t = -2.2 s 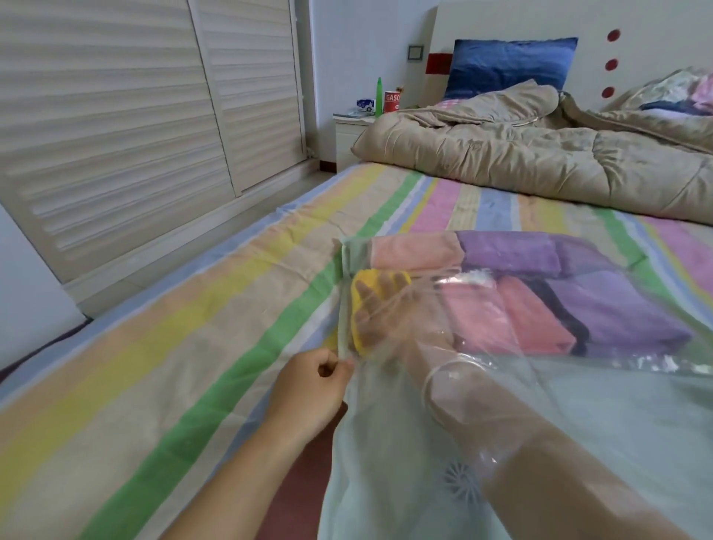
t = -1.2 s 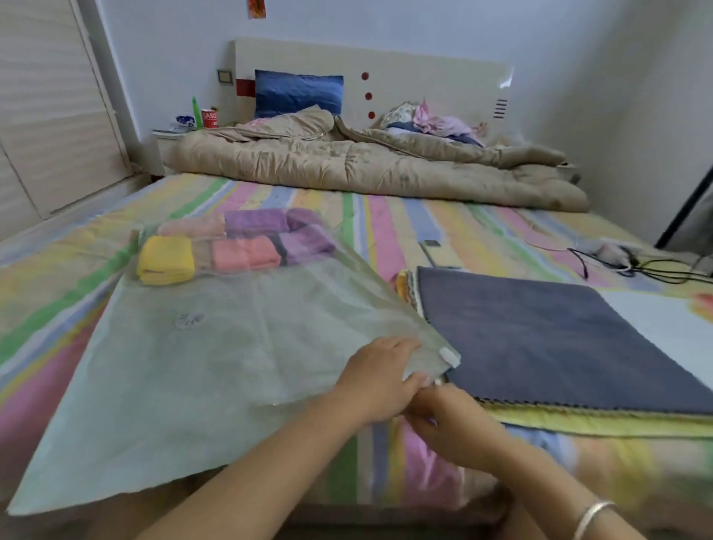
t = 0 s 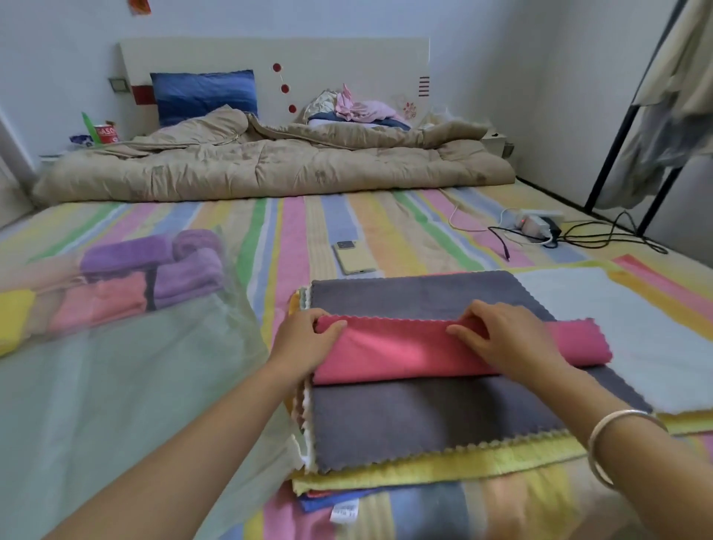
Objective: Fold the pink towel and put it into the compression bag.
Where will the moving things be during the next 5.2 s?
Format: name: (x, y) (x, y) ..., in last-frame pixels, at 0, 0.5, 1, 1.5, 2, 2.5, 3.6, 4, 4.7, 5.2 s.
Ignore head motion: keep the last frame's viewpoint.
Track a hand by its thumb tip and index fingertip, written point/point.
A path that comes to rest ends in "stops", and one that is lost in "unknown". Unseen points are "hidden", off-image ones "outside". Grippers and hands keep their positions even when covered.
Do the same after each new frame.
pink towel with gray backing: (435, 340) (420, 320) (416, 319) (424, 311) (425, 309) (382, 309) (368, 313) (382, 310) (340, 303) (334, 309)
left hand: (344, 320)/(336, 332) (330, 279)/(323, 292) (330, 284)/(315, 297) (417, 303)/(421, 278) (414, 316)/(402, 287) (306, 303)/(314, 280) (323, 308)/(306, 302) (348, 285)/(339, 251) (315, 287)/(329, 282) (323, 301)/(312, 297)
right hand: (450, 326)/(466, 326) (477, 274)/(499, 285) (467, 261)/(488, 272) (431, 304)/(434, 284) (510, 309)/(530, 305) (438, 293)/(441, 261) (438, 334)/(423, 297) (426, 334)/(435, 298) (340, 309)/(347, 280) (324, 338)/(327, 309)

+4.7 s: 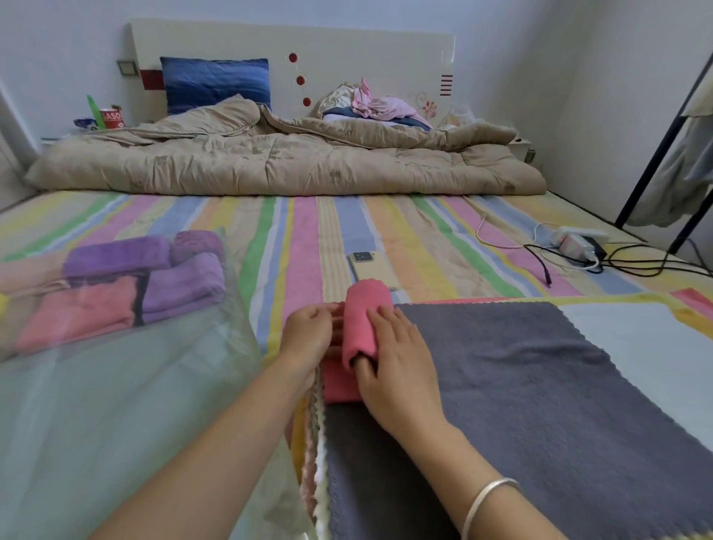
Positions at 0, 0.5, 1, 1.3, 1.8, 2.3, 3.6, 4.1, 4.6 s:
clear plastic compression bag: (123, 390) (123, 390) (123, 390) (123, 390) (123, 390) (123, 390) (123, 406) (135, 406) (160, 396)
pink towel with gray backing: (359, 334) (351, 341) (352, 348) (290, 372) (69, 534) outside outside outside (14, 315)
left hand: (331, 314)/(348, 308) (339, 330)/(326, 325) (341, 324)/(313, 332) (279, 329)/(294, 367) (14, 500)/(63, 518) outside outside outside outside
right hand: (364, 351)/(371, 309) (340, 383)/(343, 341) (347, 349)/(378, 330) (284, 387)/(300, 341) outside/(29, 529) outside outside outside outside

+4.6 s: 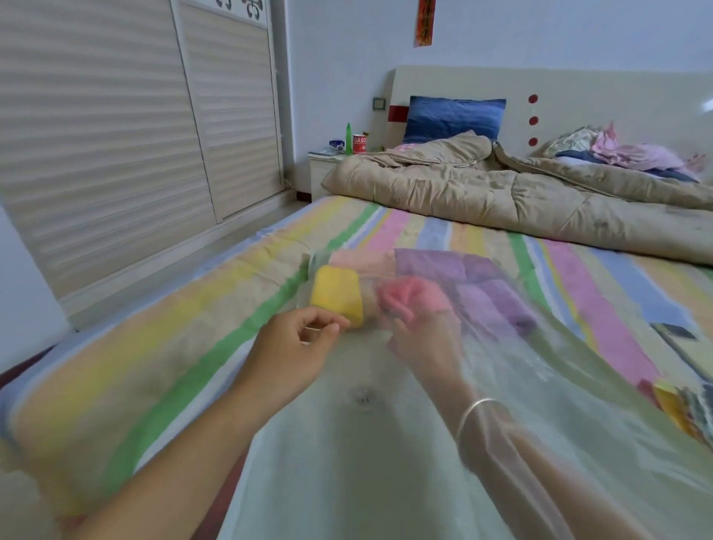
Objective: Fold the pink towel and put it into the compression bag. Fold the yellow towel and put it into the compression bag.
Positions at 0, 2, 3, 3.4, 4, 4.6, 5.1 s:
clear plastic compression bag: (429, 395) (372, 365) stops
pink towel with gray backing: (414, 301) (371, 293) stops
yellow towel with gray backing: (704, 403) (704, 403) outside outside outside outside outside
left hand: (335, 325)/(351, 327) outside outside outside outside outside outside
right hand: (396, 320)/(403, 310) outside outside outside outside outside outside

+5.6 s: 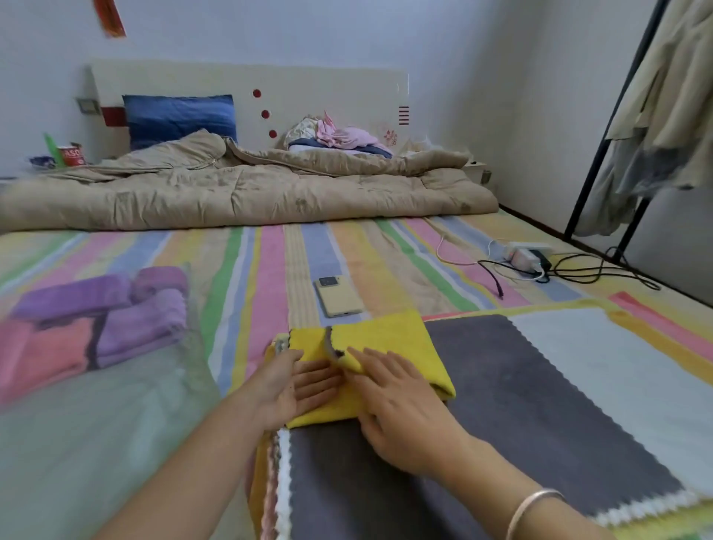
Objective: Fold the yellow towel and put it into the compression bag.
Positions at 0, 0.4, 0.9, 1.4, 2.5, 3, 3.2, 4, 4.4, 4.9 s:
yellow towel with gray backing: (379, 356) (363, 362) (345, 365) (357, 364) (361, 361) (313, 360) (310, 366) (86, 533) outside outside
left hand: (306, 352)/(330, 367) (351, 335)/(324, 355) (318, 355)/(302, 359) (316, 345)/(314, 293) (374, 370)/(368, 336) (300, 328)/(302, 341) (301, 342)/(295, 341) (127, 446)/(134, 451) outside outside
right hand: (365, 416)/(348, 381) (405, 384)/(372, 370) (379, 374)/(375, 336) (394, 402)/(395, 332) (392, 374)/(375, 351) (316, 407)/(307, 368) (319, 363)/(316, 336) (110, 497)/(143, 466) outside outside

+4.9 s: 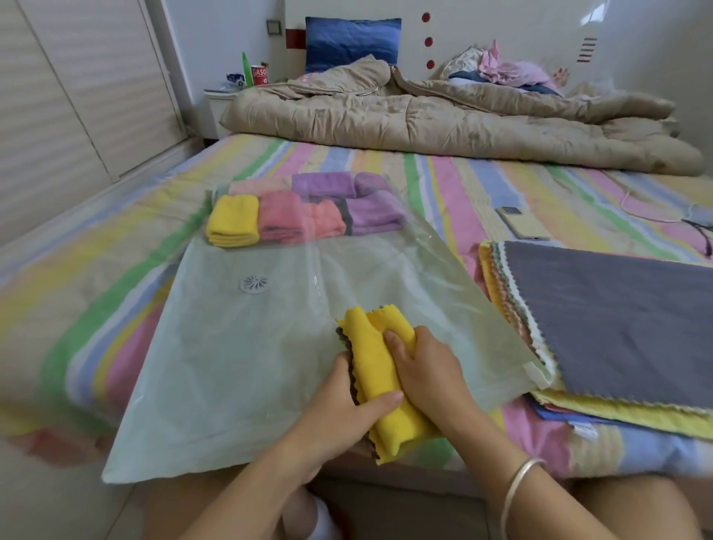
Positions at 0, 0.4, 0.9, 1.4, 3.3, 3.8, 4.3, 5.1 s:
clear plastic compression bag: (306, 312) (306, 312) (306, 312) (314, 305) (346, 286) (339, 285) (344, 289) (298, 304)
yellow towel with gray backing: (384, 379) (376, 373) (407, 356) (417, 345) hidden (327, 220) (323, 209) (323, 214)
yellow towel with gray backing: (618, 321) (618, 321) (618, 321) (618, 321) hidden hidden hidden (665, 328)
left hand: (404, 392)/(378, 353) (374, 387)/(372, 358) (376, 344)/(396, 344) (355, 443)/(356, 408) (278, 214)/(278, 197) (271, 226)/(273, 208) (277, 245)/(284, 221) (476, 384)/(474, 341)
right hand: (387, 330)/(405, 348) (383, 372)/(384, 358) (384, 399)/(410, 353) (430, 383)/(429, 358) unknown

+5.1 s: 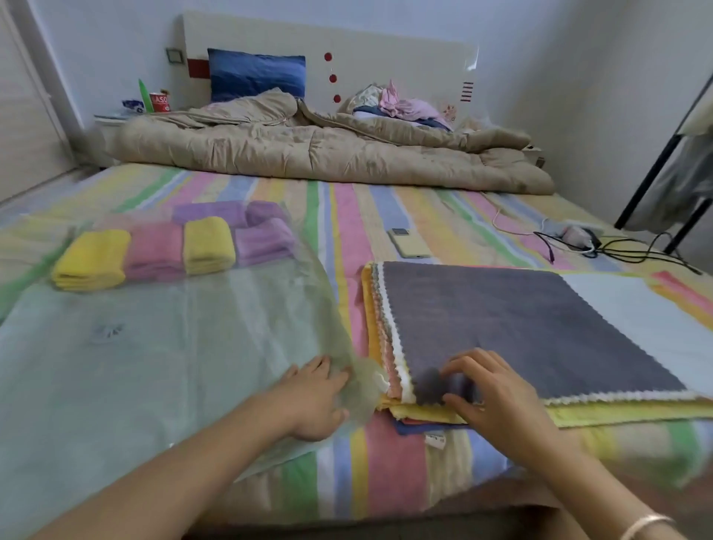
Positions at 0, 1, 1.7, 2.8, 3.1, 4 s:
clear plastic compression bag: (178, 345) (245, 300) stops
yellow towel with gray backing: (513, 328) (483, 298) (474, 296) (488, 290) (481, 285) (438, 282)
left hand: (346, 408)/(349, 363) (396, 265)/(390, 271) (390, 257)/(380, 264) (466, 301)/(441, 283) (442, 296)/(423, 282) (399, 279)/(391, 276)
right hand: (446, 401)/(441, 379) (512, 276)/(538, 284) (505, 260)/(530, 273) (558, 303)/(560, 301) (544, 282)/(555, 266) (480, 318)/(460, 283)

